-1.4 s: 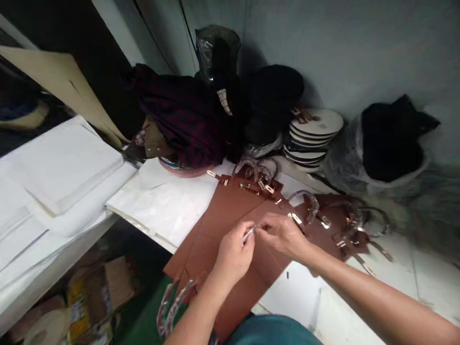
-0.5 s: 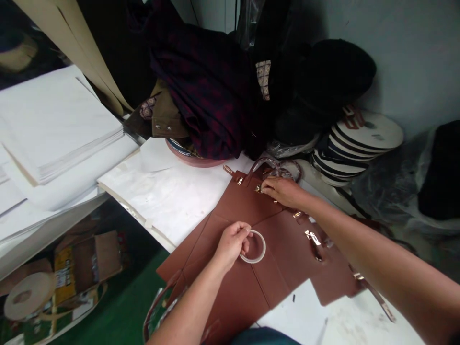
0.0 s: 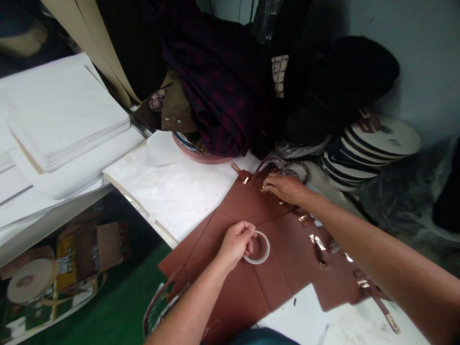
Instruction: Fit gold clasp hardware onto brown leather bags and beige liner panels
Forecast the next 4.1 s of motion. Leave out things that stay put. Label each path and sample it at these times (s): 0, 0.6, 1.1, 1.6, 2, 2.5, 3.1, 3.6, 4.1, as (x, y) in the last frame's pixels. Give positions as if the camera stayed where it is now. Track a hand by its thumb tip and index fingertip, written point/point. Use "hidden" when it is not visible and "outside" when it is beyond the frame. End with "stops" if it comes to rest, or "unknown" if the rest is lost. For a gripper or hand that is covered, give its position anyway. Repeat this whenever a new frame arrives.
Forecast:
white tape roll: (257, 247) (257, 247) (264, 251) (280, 262) (284, 267) (239, 220) (240, 198) (229, 207) (235, 211)
brown leather bag panel with handles: (216, 240) (216, 240) (216, 240) (216, 240) (216, 240) (218, 231) (236, 219) (229, 225) (222, 228)
left hand: (256, 227)/(254, 232) (256, 227)/(254, 232) (265, 240)/(254, 215) (287, 268)/(286, 247) (287, 254)/(284, 254) (241, 204)/(239, 205) (241, 182)/(242, 185) (228, 189)/(226, 189) (236, 214)/(234, 210)
right hand: (266, 187)/(265, 189) (264, 192)/(263, 193) (276, 218)/(273, 221) (293, 261)/(292, 268) (294, 252)/(295, 258) (309, 184)/(306, 190) (288, 180)/(286, 180) (287, 182)/(286, 184) (295, 191)/(289, 188)

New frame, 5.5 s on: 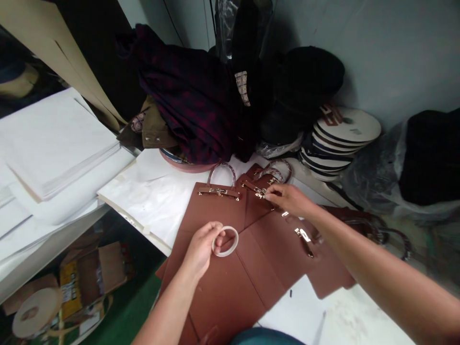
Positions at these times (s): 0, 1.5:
white tape roll: (225, 241) (201, 228)
left hand: (224, 225)/(222, 230) (200, 211)/(194, 207)
right hand: (267, 197)/(268, 201) (306, 271)/(303, 282)

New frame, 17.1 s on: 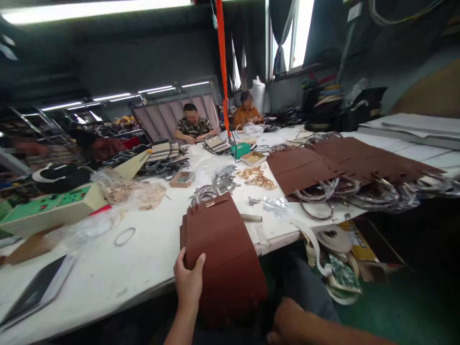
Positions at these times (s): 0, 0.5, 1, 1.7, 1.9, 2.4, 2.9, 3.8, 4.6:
stack of brown leather bag panels: (219, 254) (219, 244) (227, 244) stops
small gold clasp fitting: hidden hidden hidden (238, 189) (206, 215) (205, 223) (210, 240) (203, 220) (201, 223)
left hand: (201, 249)/(186, 244) (203, 251)/(187, 248) (197, 256)/(188, 249) (202, 214)/(198, 214) (195, 213)/(194, 215) (189, 218)/(192, 220) (189, 222)/(191, 226) (187, 224)/(191, 226) (185, 225)/(191, 227)
right hand: (269, 338)/(279, 344) (267, 232)/(264, 232) (266, 187)/(267, 188) (231, 188)/(238, 192) (199, 213)/(207, 218) (200, 220)/(200, 222) (207, 238)/(206, 238) (197, 220)/(199, 223) (192, 225)/(197, 229)

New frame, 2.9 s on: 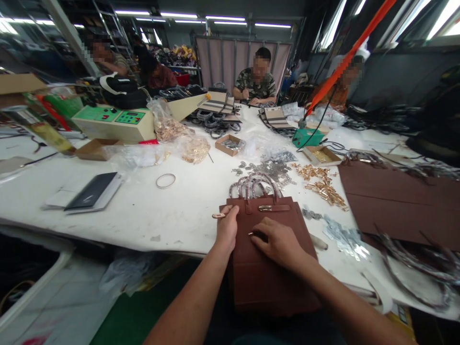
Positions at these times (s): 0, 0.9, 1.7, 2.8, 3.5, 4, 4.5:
small gold clasp fitting: (251, 235) (251, 210) (247, 211) (244, 211) (239, 208) (239, 208) hidden
small gold clasp fitting: hidden hidden hidden hidden hidden (338, 201) (324, 200)
left hand: (238, 207)/(237, 211) (235, 208)/(237, 211) (233, 208)/(237, 212) (233, 209)/(238, 210) (236, 202)/(235, 203) (243, 202)/(236, 201) (249, 205)/(238, 193)
right hand: (255, 237)/(253, 235) (251, 212)/(250, 214) (242, 214)/(245, 220) (242, 213)/(240, 212) (263, 206)/(262, 206) (341, 203)/(341, 204) unknown

